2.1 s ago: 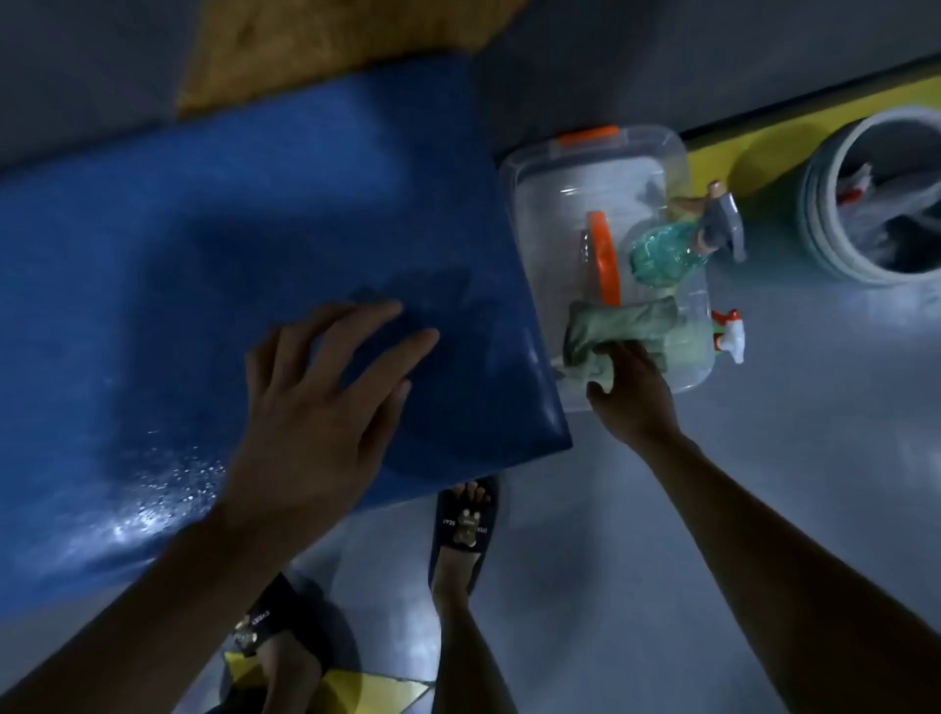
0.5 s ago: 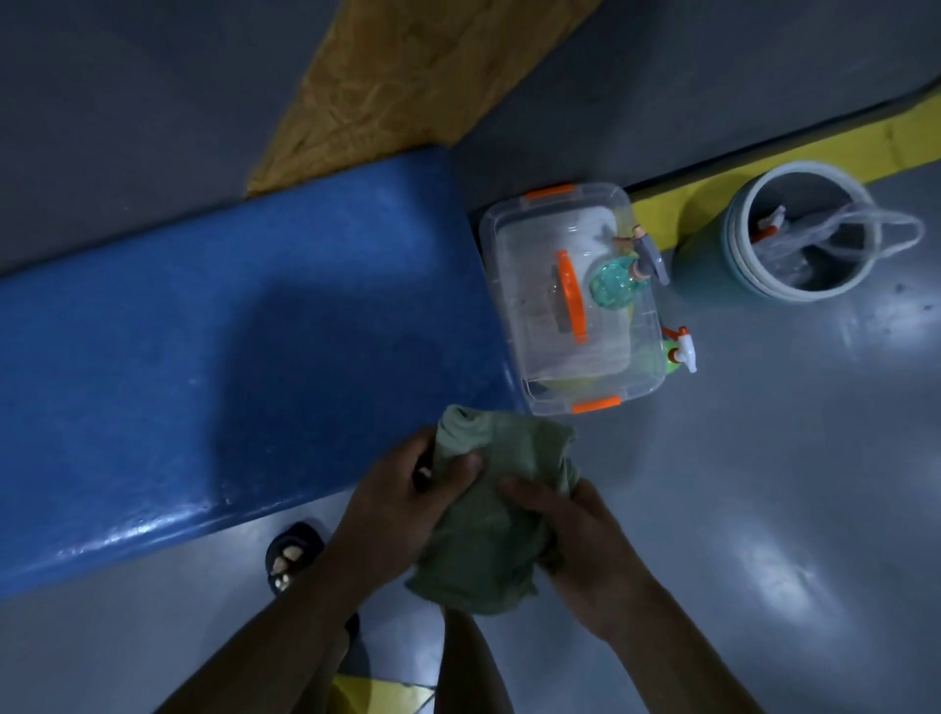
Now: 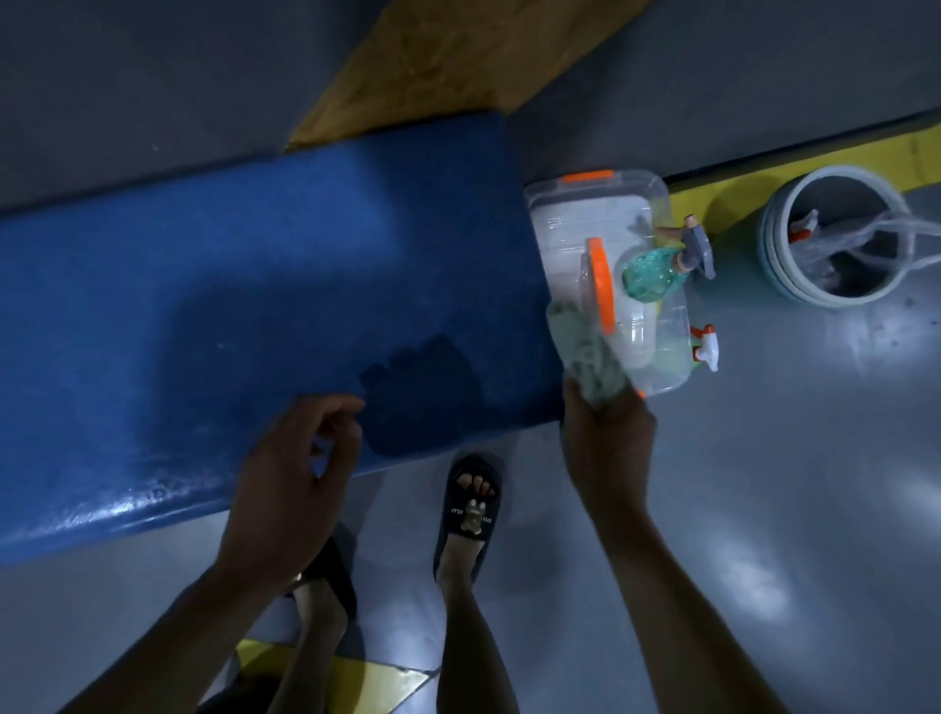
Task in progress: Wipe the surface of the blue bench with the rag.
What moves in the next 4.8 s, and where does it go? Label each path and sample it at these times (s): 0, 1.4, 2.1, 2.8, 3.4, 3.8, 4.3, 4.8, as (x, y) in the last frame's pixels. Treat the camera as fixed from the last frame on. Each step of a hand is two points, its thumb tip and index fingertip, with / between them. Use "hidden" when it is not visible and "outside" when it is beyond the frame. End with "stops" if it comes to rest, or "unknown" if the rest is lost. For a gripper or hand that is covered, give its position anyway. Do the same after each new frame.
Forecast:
light green rag: (588, 358) (372, 431) (461, 375) (497, 354) (556, 322) (519, 329) (371, 362) (327, 356)
left hand: (349, 427)/(359, 408) (225, 469)/(227, 409) (226, 462)/(228, 406) (230, 457)/(230, 402) (230, 454)/(228, 401) (233, 453)/(230, 401) (237, 454)/(228, 404) (241, 452)/(228, 406)
right hand: (576, 377)/(587, 360) (394, 486)/(347, 423) (481, 429)/(448, 363) (483, 396)/(499, 332) (531, 348)/(563, 322) (520, 363)/(534, 302) (401, 413)/(347, 346) (343, 420)/(292, 351)

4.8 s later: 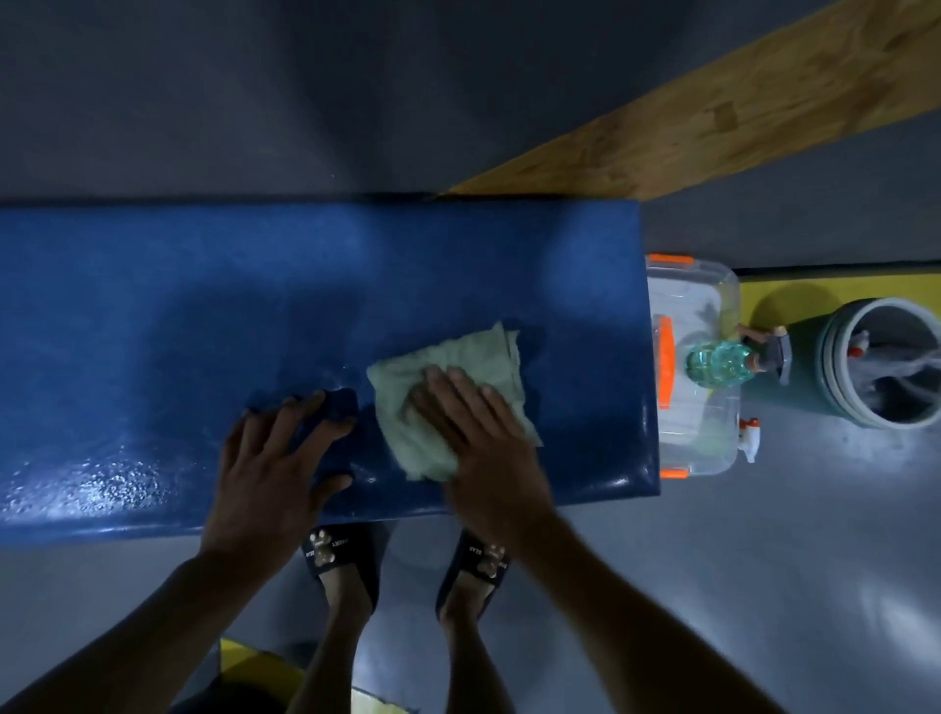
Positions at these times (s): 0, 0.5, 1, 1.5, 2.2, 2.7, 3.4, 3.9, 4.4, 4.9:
light green rag: (448, 399) (442, 396) (526, 376) (584, 316) (534, 293) (581, 326) (517, 282) (371, 253) (583, 235) (477, 233)
left hand: (344, 475)/(339, 426) (342, 487)/(338, 427) (341, 487)/(339, 424) (333, 458)/(321, 353) (336, 459)/(322, 347) (337, 458)/(322, 348) (336, 461)/(321, 348) (337, 463)/(321, 350) (338, 464)/(323, 350) (266, 420)/(249, 332)
right hand: (450, 464)/(420, 390) (398, 443)/(418, 373) (457, 395)/(508, 347) (560, 366)/(577, 303) (482, 332)/(510, 278) (556, 377)/(565, 310) (530, 341)/(501, 272) (363, 303)/(347, 252) (539, 264)/(572, 225) (491, 279)/(469, 215)

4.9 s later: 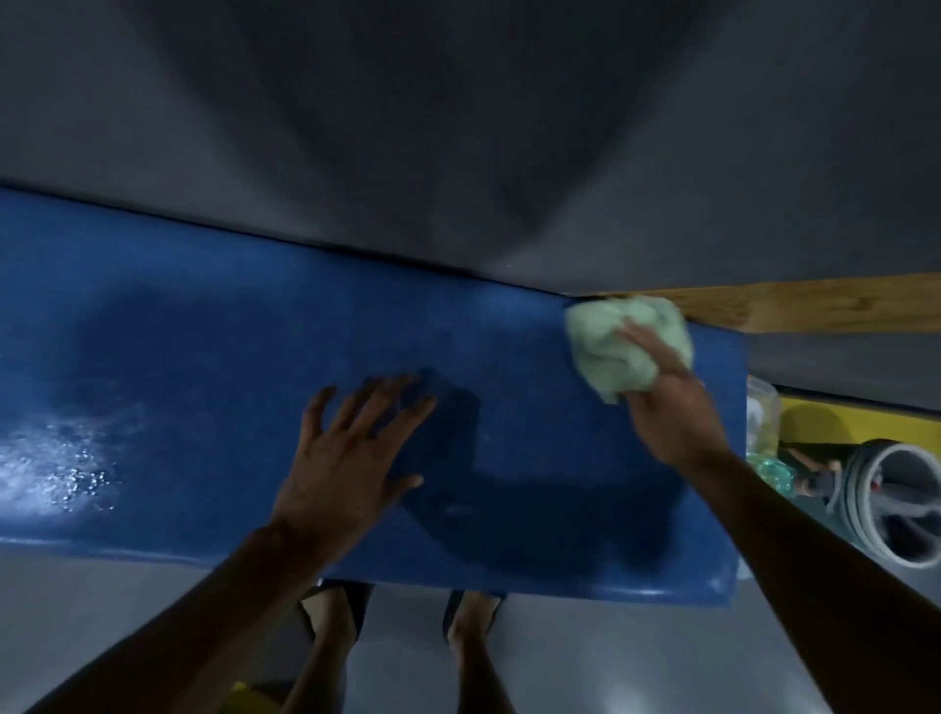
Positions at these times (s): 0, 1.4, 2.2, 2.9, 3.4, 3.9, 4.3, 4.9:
light green rag: (626, 343) (588, 361) (608, 436) (593, 487) (623, 494) (514, 523) (668, 567) (601, 556)
left hand: (417, 479)/(421, 395) (306, 455)/(306, 380) (311, 452)/(309, 379) (316, 456)/(312, 378) (295, 538)/(306, 461) (308, 540)/(316, 451) (304, 547)/(315, 462) (309, 548)/(318, 462)
right hand: (630, 385)/(624, 328) (568, 410)/(581, 354) (561, 453)/(607, 422) (529, 498)/(575, 468) (606, 554)/(616, 490) (520, 584)/(511, 522) (627, 609)/(656, 561) (579, 611)/(590, 555)

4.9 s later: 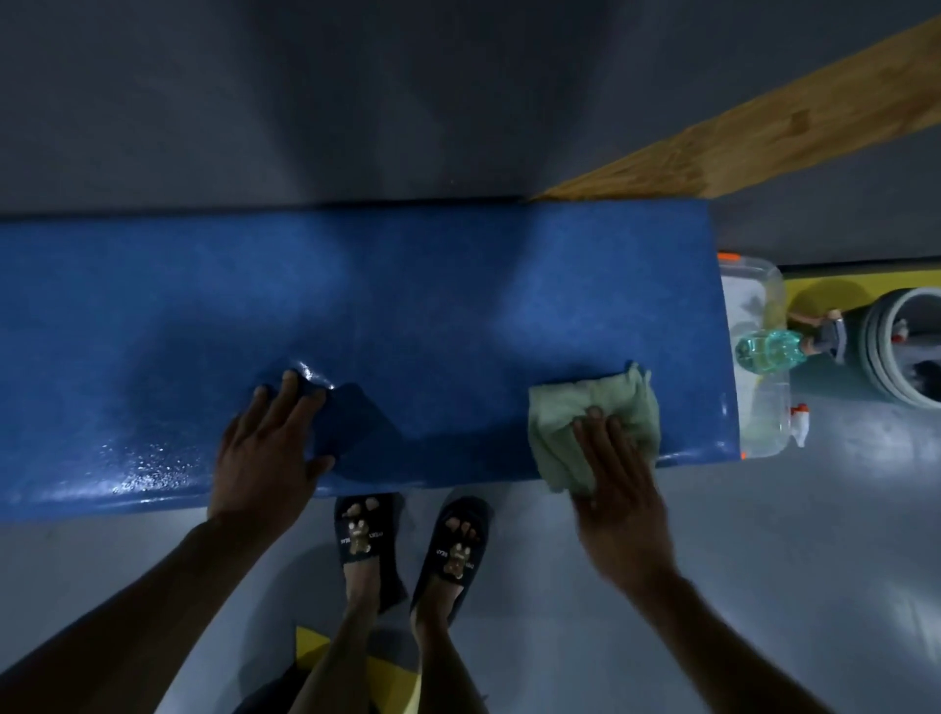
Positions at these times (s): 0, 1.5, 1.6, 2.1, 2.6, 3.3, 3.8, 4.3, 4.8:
light green rag: (593, 427) (518, 435) (499, 437) (469, 423) (243, 477) (257, 452) (165, 417) (317, 359) (430, 284)
left hand: (327, 469)/(318, 393) (196, 483)/(208, 435) (179, 482)/(190, 432) (147, 481)/(174, 431) (147, 489)/(165, 421) (159, 488)/(162, 419) (138, 480)/(142, 426) (152, 451)/(141, 357) (158, 448)/(142, 351)
right hand: (582, 479)/(582, 427) (498, 424)/(544, 418) (475, 430)/(527, 429) (453, 414)/(500, 400) (237, 473)/(265, 429) (257, 451)/(266, 413) (157, 444)/(170, 384) (300, 356)/(351, 322) (410, 280)/(463, 274)

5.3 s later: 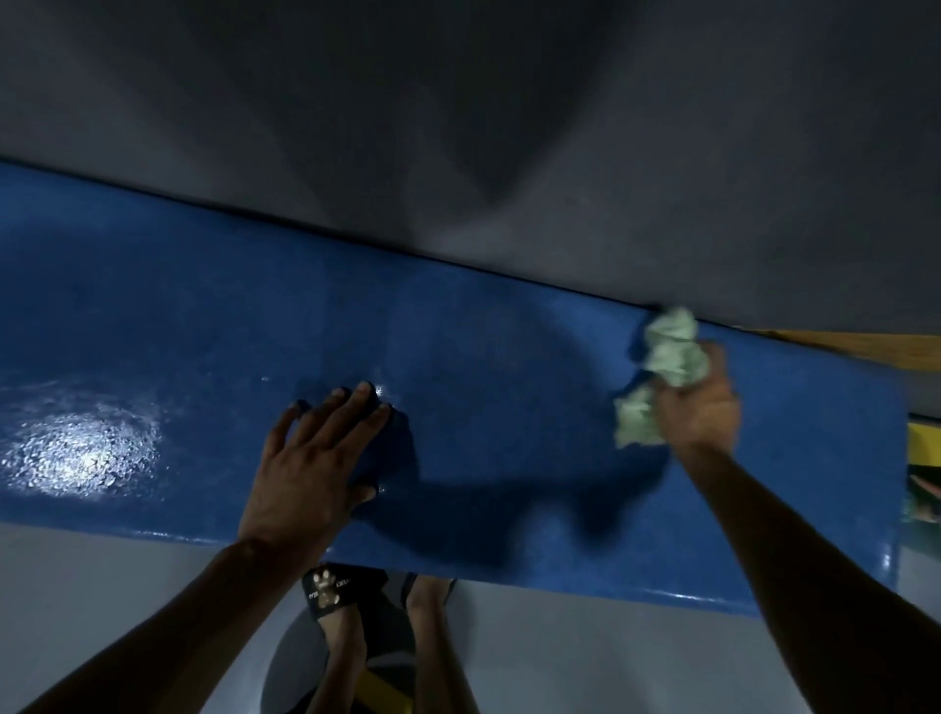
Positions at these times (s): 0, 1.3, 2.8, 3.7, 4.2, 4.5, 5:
light green rag: (662, 374) (598, 339) (512, 346) (347, 358) (481, 426) (252, 428) (349, 467)
left hand: (369, 503)/(378, 404) (370, 508)/(375, 404) (223, 438)/(233, 354) (222, 436)/(232, 355) (226, 432)/(232, 349) (218, 422)/(232, 353) (206, 440)/(223, 380)
right hand: (656, 370)/(677, 357) (590, 333)/(593, 323) (499, 344)/(529, 332) (330, 368)/(390, 335) (469, 420)/(511, 413) (231, 443)/(274, 395) (323, 473)/(378, 445)

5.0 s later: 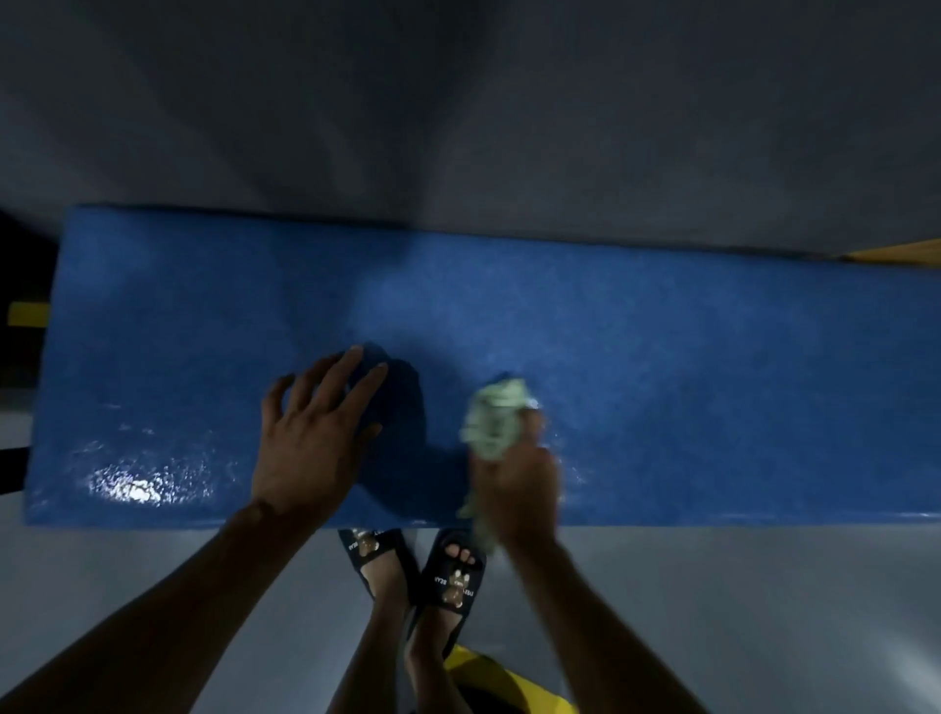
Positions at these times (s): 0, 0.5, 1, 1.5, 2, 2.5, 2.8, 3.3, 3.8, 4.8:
light green rag: (496, 431) (643, 477) (590, 493) (385, 491) (491, 483) (439, 485) (282, 474) (439, 470) (446, 444) (367, 411)
left hand: (372, 422)/(374, 368) (332, 498)/(335, 445) (321, 511)/(334, 449) (226, 529)/(247, 467) (152, 512)/(161, 451) (107, 505)/(128, 443) (98, 492)/(128, 436) (101, 491)/(130, 433) (117, 496)/(133, 433) (137, 435)/(148, 366)
right hand: (479, 438)/(513, 410) (641, 469)/(658, 465) (583, 488)/(590, 469) (374, 516)/(406, 468) (480, 500)/(516, 459) (435, 500)/(457, 458) (271, 509)/(295, 456) (412, 502)/(456, 461) (423, 482)/(458, 430) (349, 431)/(380, 410)

